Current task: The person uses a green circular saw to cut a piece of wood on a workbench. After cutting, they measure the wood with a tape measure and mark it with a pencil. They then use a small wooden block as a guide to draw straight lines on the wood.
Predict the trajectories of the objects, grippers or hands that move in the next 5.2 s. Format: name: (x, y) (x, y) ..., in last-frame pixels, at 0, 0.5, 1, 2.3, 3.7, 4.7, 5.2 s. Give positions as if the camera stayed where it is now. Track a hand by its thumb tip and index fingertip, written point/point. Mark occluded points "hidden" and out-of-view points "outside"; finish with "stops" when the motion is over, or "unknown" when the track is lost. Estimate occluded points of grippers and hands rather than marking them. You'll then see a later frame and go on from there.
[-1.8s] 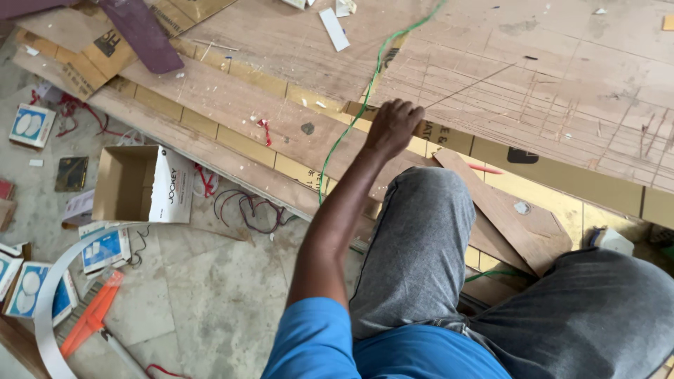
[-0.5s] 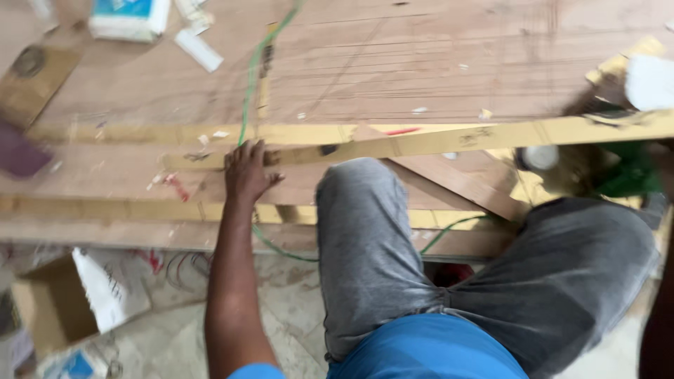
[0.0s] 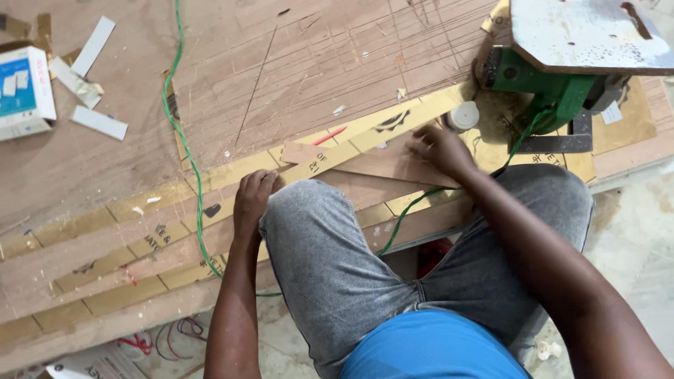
long gold laminate strip: (276, 184) (273, 180) (266, 185) (249, 197) (252, 179) stops
short plywood piece: (374, 164) (365, 193) (380, 198) (373, 199) (360, 198) (371, 188) (381, 183)
left hand: (277, 190)/(275, 172) (280, 192)/(272, 172) (271, 191)/(267, 169) (278, 212)/(271, 184) outside (412, 336)/(397, 341) (404, 282)/(391, 278)
right hand: (414, 147)/(414, 138) (424, 197)/(420, 183) (425, 210)/(419, 179) (408, 189)/(396, 172) (391, 191)/(395, 172) (394, 175)/(401, 160) (403, 173)/(407, 160)

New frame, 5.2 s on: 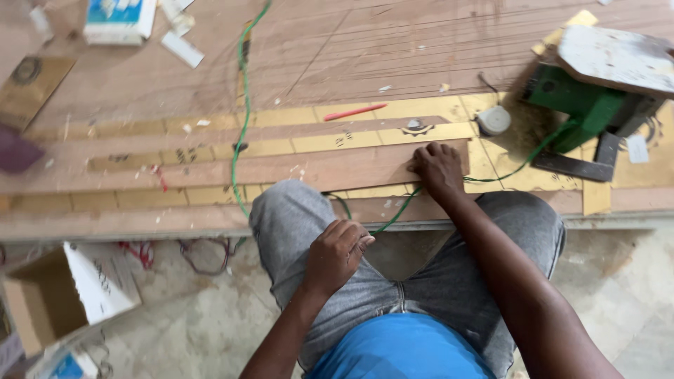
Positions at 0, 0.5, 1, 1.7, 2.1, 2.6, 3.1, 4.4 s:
short plywood piece: (388, 171) (392, 163) (393, 162) (391, 161) (390, 158) (388, 157) (386, 157) (376, 160)
red pencil: (355, 112) (355, 112) (355, 112) (355, 112) (355, 112) (355, 112) (355, 112) (340, 100)
left hand: (372, 240)/(363, 234) (371, 192)/(364, 172) (369, 186)/(361, 167) (369, 188)/(360, 168) (367, 184)/(359, 162) (363, 187)/(354, 160) (352, 148)/(346, 132) (340, 139)/(319, 123)
right hand: (410, 167)/(417, 156) (424, 176)/(420, 152) (422, 175)/(420, 151) (421, 175)/(419, 150) (422, 169)/(419, 144) (415, 175)/(418, 143) (424, 172)/(425, 145) (412, 174)/(414, 145)

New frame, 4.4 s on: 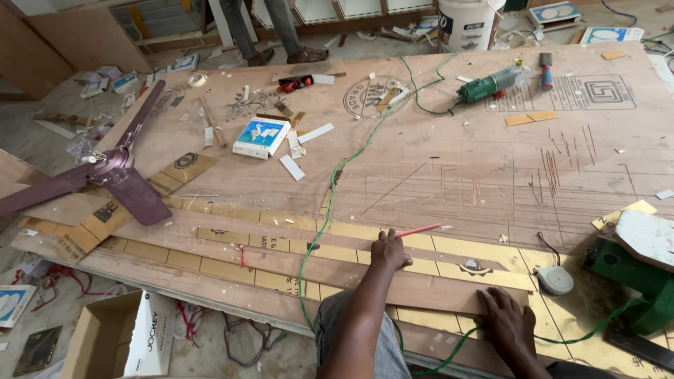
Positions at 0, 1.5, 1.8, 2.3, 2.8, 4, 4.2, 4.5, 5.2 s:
short plywood piece: (442, 294) (445, 292) (454, 294) (453, 297) (454, 296) (465, 294) (465, 296) (468, 294) (481, 298)
red pencil: (417, 231) (435, 258) (443, 263) (439, 270) (443, 275) (579, 330) (598, 338) (523, 340) (523, 344)
left hand: (411, 263)/(395, 244) (417, 268)/(417, 270) (432, 274)/(423, 274) (428, 277)/(425, 274) (434, 280)/(425, 279) (465, 324)/(464, 282) (467, 323)/(464, 283) (464, 311)/(465, 283) (469, 315)/(466, 289)
right hand: (478, 319)/(483, 291) (533, 313)/(543, 302) (544, 315)/(554, 306) (547, 315)/(556, 305) (545, 314)/(552, 303) (582, 306)/(584, 303) (600, 312)/(597, 304) (527, 324)/(536, 307) (521, 333)/(525, 317)

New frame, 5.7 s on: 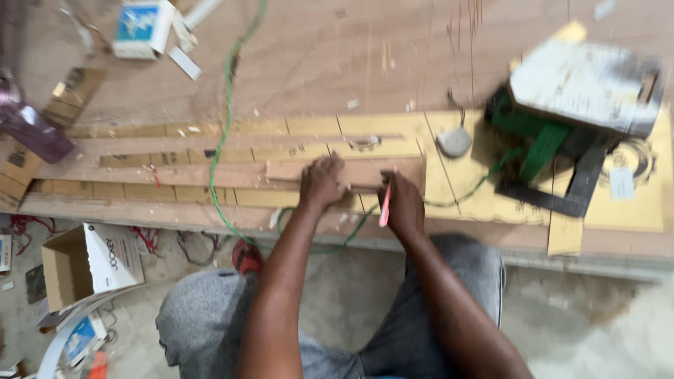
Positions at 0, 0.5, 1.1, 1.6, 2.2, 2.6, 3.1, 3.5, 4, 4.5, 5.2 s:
short plywood piece: (344, 171) (329, 168) (326, 168) (326, 159) (326, 155) (326, 154) (326, 154) (328, 156) (328, 156) (327, 155) (334, 166)
red pencil: (386, 202) (391, 181) (393, 178) (389, 169) (390, 165) (391, 164) (392, 164) (392, 165) (392, 167) (392, 168) (406, 189)
left hand: (348, 187)/(340, 160) (342, 184)/(332, 156) (341, 182)/(332, 156) (341, 175)/(333, 149) (340, 173)/(333, 150) (340, 173)/(334, 149) (341, 172)/(334, 148) (341, 174)/(335, 150) (341, 175)/(335, 151) (341, 175)/(335, 150) (344, 181)/(340, 156)
right hand: (382, 186)/(385, 174) (394, 183)/(389, 156) (396, 178)/(388, 156) (393, 168)/(386, 148) (391, 167)/(385, 144) (391, 169)/(385, 143) (393, 166)/(387, 143) (393, 167)/(387, 144) (393, 171)/(388, 147) (395, 169)/(389, 147) (415, 179)/(421, 149)

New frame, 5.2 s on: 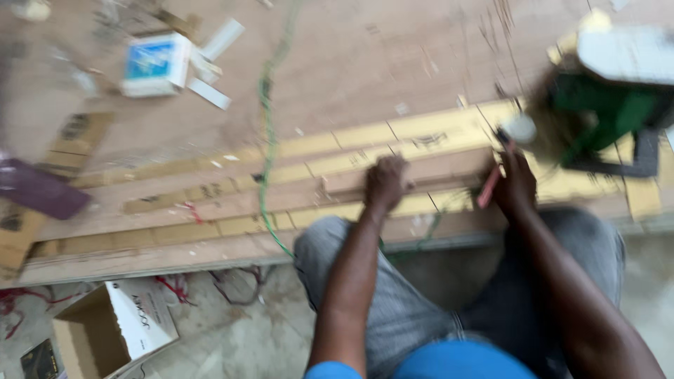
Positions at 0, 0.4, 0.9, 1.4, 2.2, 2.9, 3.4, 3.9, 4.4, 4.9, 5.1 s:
short plywood piece: (406, 172) (408, 176) (405, 186) (408, 190) (419, 186) (412, 175) (403, 172) (354, 124) stops
red pencil: (490, 184) (499, 176) (491, 164) (502, 168) (508, 166) (558, 159) (516, 145) (515, 150) (466, 182) (466, 185) (491, 174)
white and blue tape measure: (517, 130) (517, 130) (517, 130) (517, 130) (517, 130) (517, 130) (491, 121) (494, 119) (416, 139) (415, 159) (403, 155)
left hand: (415, 186)/(406, 161) (416, 187)/(410, 163) (408, 186)/(401, 165) (385, 174)/(383, 167) (409, 198)/(402, 170) (403, 183)/(395, 161) (396, 175)/(391, 154) (389, 136)/(376, 118) (427, 171)/(428, 153) (443, 193)/(432, 170) (419, 186)/(414, 166)
right hand: (497, 173)/(504, 142) (503, 168)/(503, 150) (493, 152)/(489, 142) (503, 153)/(500, 147) (503, 161)/(505, 148) (535, 141)/(535, 137) (516, 139)/(508, 124) (515, 145)/(515, 125) (439, 175)/(443, 157) (437, 181)/(440, 171) (458, 164)/(462, 159)

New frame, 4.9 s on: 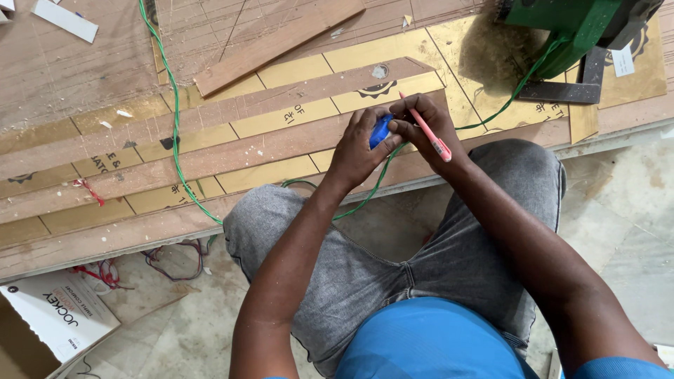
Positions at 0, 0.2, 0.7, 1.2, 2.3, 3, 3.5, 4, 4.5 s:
red pencil: (427, 128) (452, 112) (476, 79) (471, 83) (473, 82) (479, 77) (492, 73) (493, 75) (499, 71)
white and blue tape measure: (380, 131) (363, 119) (284, 114) (284, 114) (291, 117) (245, 126) (212, 141) (215, 143) (222, 142)
left hand: (400, 139)/(386, 110) (371, 130)/(364, 105) (289, 114)/(286, 112) (290, 115)/(286, 111) (299, 118)/(294, 115) (257, 126)/(250, 124) (223, 138)/(215, 136) (225, 141)/(217, 140) (229, 138)/(221, 139)
right hand: (394, 125)/(396, 113) (416, 101)/(420, 94) (450, 70)/(457, 64) (451, 78)/(456, 67) (455, 77)/(461, 63) (460, 75)/(465, 59) (469, 74)/(474, 59) (471, 72)/(476, 64) (478, 71)/(479, 62)

